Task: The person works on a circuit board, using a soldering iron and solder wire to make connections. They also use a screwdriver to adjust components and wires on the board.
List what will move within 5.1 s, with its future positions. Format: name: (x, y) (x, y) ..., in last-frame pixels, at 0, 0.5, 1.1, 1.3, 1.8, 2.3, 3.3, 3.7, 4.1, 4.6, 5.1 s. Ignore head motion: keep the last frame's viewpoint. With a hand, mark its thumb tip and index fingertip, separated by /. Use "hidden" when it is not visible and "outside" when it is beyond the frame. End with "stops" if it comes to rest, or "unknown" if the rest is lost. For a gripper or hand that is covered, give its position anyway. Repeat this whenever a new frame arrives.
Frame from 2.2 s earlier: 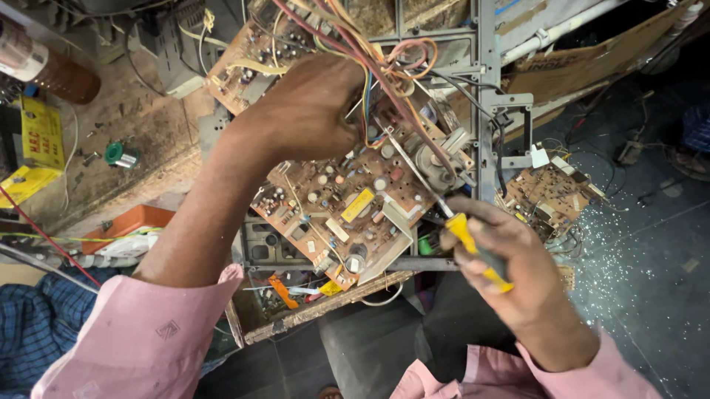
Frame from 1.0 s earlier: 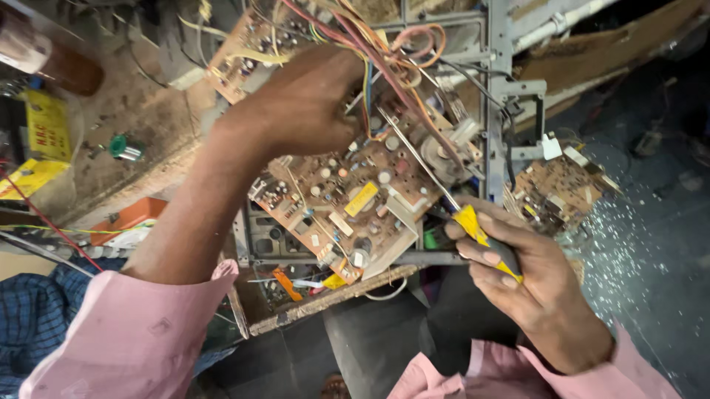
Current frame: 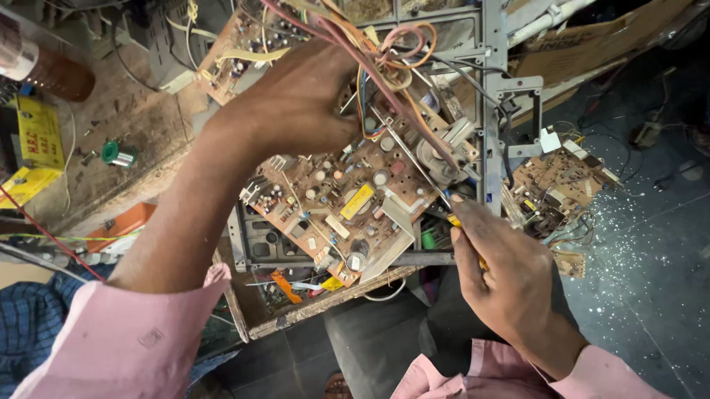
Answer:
yellow-handled screwdriver: (445, 202) (451, 210) (447, 203) (447, 203) (447, 206) (452, 215) (434, 241) (436, 219) (442, 190) (444, 204) (436, 216)
large brown and green circuit board: (336, 150) (340, 150) (339, 152) (341, 151) (339, 156) (341, 157) (341, 150) (341, 136) (338, 148) (332, 141) (341, 145)
left hand: (345, 123)/(374, 66) (347, 128)/(377, 65) (364, 101)/(382, 84) (369, 103)/(390, 69) (367, 109)/(368, 89) (363, 110)/(384, 79) (347, 157)/(361, 87) (356, 152)/(365, 66) (368, 101)/(372, 74) (381, 124)/(388, 72) (363, 124)/(358, 85)
right hand: (457, 232)/(458, 206) (479, 225)/(460, 201) (459, 229)/(463, 201) (459, 230)/(465, 200) (456, 231)/(464, 200) (478, 230)/(452, 214) (448, 257)/(447, 233) (454, 233)/(441, 218) (453, 218)/(454, 190) (448, 216)/(453, 186) (446, 232)/(448, 208)

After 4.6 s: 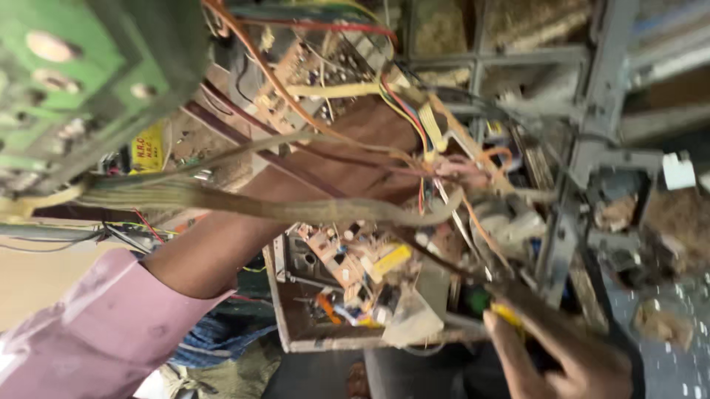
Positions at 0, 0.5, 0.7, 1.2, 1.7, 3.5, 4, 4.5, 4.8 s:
yellow-handled screwdriver: (488, 294) (479, 298) (478, 297) (469, 292) (488, 290) (653, 373) outside (704, 286) (617, 278)
large brown and green circuit board: (372, 205) (387, 200) (400, 195) (401, 190) (385, 195) (397, 154) stops
left hand: (425, 199)/(447, 135) (410, 187)/(413, 137) (405, 195)/(433, 125) (403, 195)/(432, 121) (402, 173)/(408, 123) outside outside (357, 358)/(351, 355) (293, 275)/(290, 248)
right hand: (491, 307)/(503, 277) (487, 319)/(495, 293) (481, 316)/(487, 290) (474, 317)/(478, 290) (500, 310)/(475, 282) outside/(584, 374) (662, 370)/(669, 323) (700, 334)/outside (622, 339)/(655, 299)

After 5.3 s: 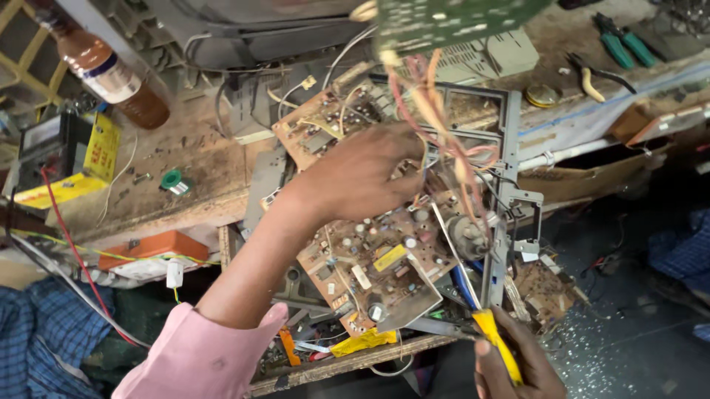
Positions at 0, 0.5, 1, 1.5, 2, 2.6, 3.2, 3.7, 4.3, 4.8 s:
yellow-handled screwdriver: (476, 305) (470, 280) (468, 279) (465, 279) (459, 283) (434, 307) (428, 311) (451, 288) outside (690, 123)
large brown and green circuit board: (366, 216) (365, 224) (365, 221) (364, 221) (367, 221) (372, 215) (384, 206) (380, 217) (389, 218) (396, 198)
left hand: (420, 179)/(422, 155) (407, 203)/(419, 165) (404, 198)/(412, 168) (404, 202)/(417, 163) (397, 212)/(413, 191) (384, 223)/(401, 184) (396, 218)/(409, 165) (403, 215)/(401, 158) (413, 201)/(409, 181) (428, 302)/(427, 280)
right hand: (483, 344)/(496, 311) (474, 318)/(479, 288) (475, 316)/(478, 285) (473, 313)/(473, 283) (459, 315)/(465, 288) (437, 328)/(440, 308) (430, 328)/(433, 310) (455, 320)/(449, 293) (669, 218)/(667, 195) unknown

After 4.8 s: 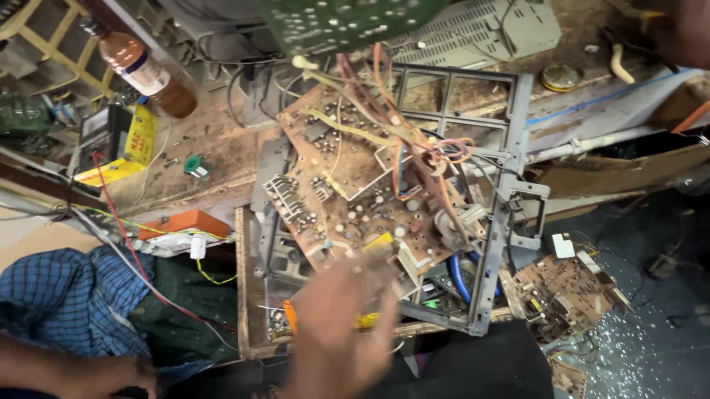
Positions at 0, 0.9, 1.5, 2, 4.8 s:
yellow-handled screwdriver: (706, 108) (646, 7) stops
large brown and green circuit board: (366, 188) (347, 199) (386, 263) (426, 276) hidden
left hand: (391, 289)/(388, 269) (395, 311)/(393, 294) (294, 359)/(281, 349) (276, 318)/(282, 286) outside

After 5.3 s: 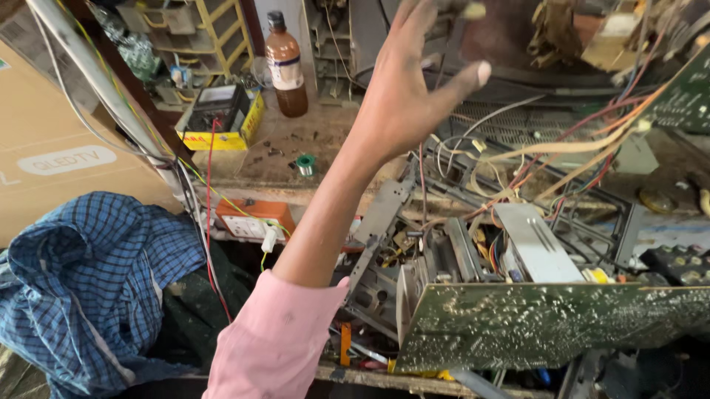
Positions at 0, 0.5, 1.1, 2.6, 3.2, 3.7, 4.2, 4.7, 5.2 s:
large brown and green circuit board: hidden (543, 321) (560, 323) (595, 316) (578, 310) (519, 305) (500, 303) (519, 305) (487, 306)
small cream wire bundle on red cable: (470, 11) hidden hidden (538, 14) (538, 14) (538, 14) (538, 14) hidden hidden
left hand: (479, 67)/(451, 3) (396, 315)/(390, 295) (411, 329)/(400, 331) (423, 309)/(416, 302) (436, 314)/(427, 307) (396, 298)/(390, 293) (366, 286)/(361, 248) (370, 294)/(345, 257) (260, 292)/(261, 281)

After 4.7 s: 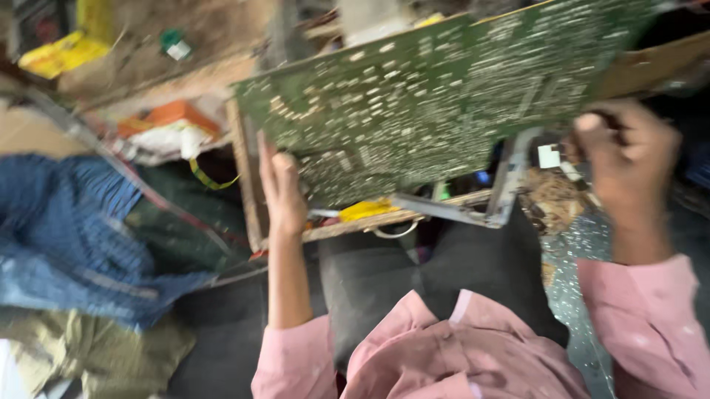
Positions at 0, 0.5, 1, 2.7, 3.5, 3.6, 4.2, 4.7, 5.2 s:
large brown and green circuit board: (433, 111) (397, 124) (366, 136) (436, 103) stops
small round flux tin: hidden hidden hidden outside (332, 297) (330, 307) (305, 336) (281, 247) (276, 248)
soldering iron: hidden hidden (217, 252) (291, 307) (363, 297) (367, 313) (478, 270) (363, 301) (359, 296)
left hand: (288, 154)/(260, 129) (176, 187)/(178, 179) (213, 237)/(204, 244) (271, 260)/(268, 262) (302, 272)/(344, 279) (300, 281)/(338, 295) (279, 307)/(329, 316) (244, 251)/(272, 220) (248, 265)/(267, 221)

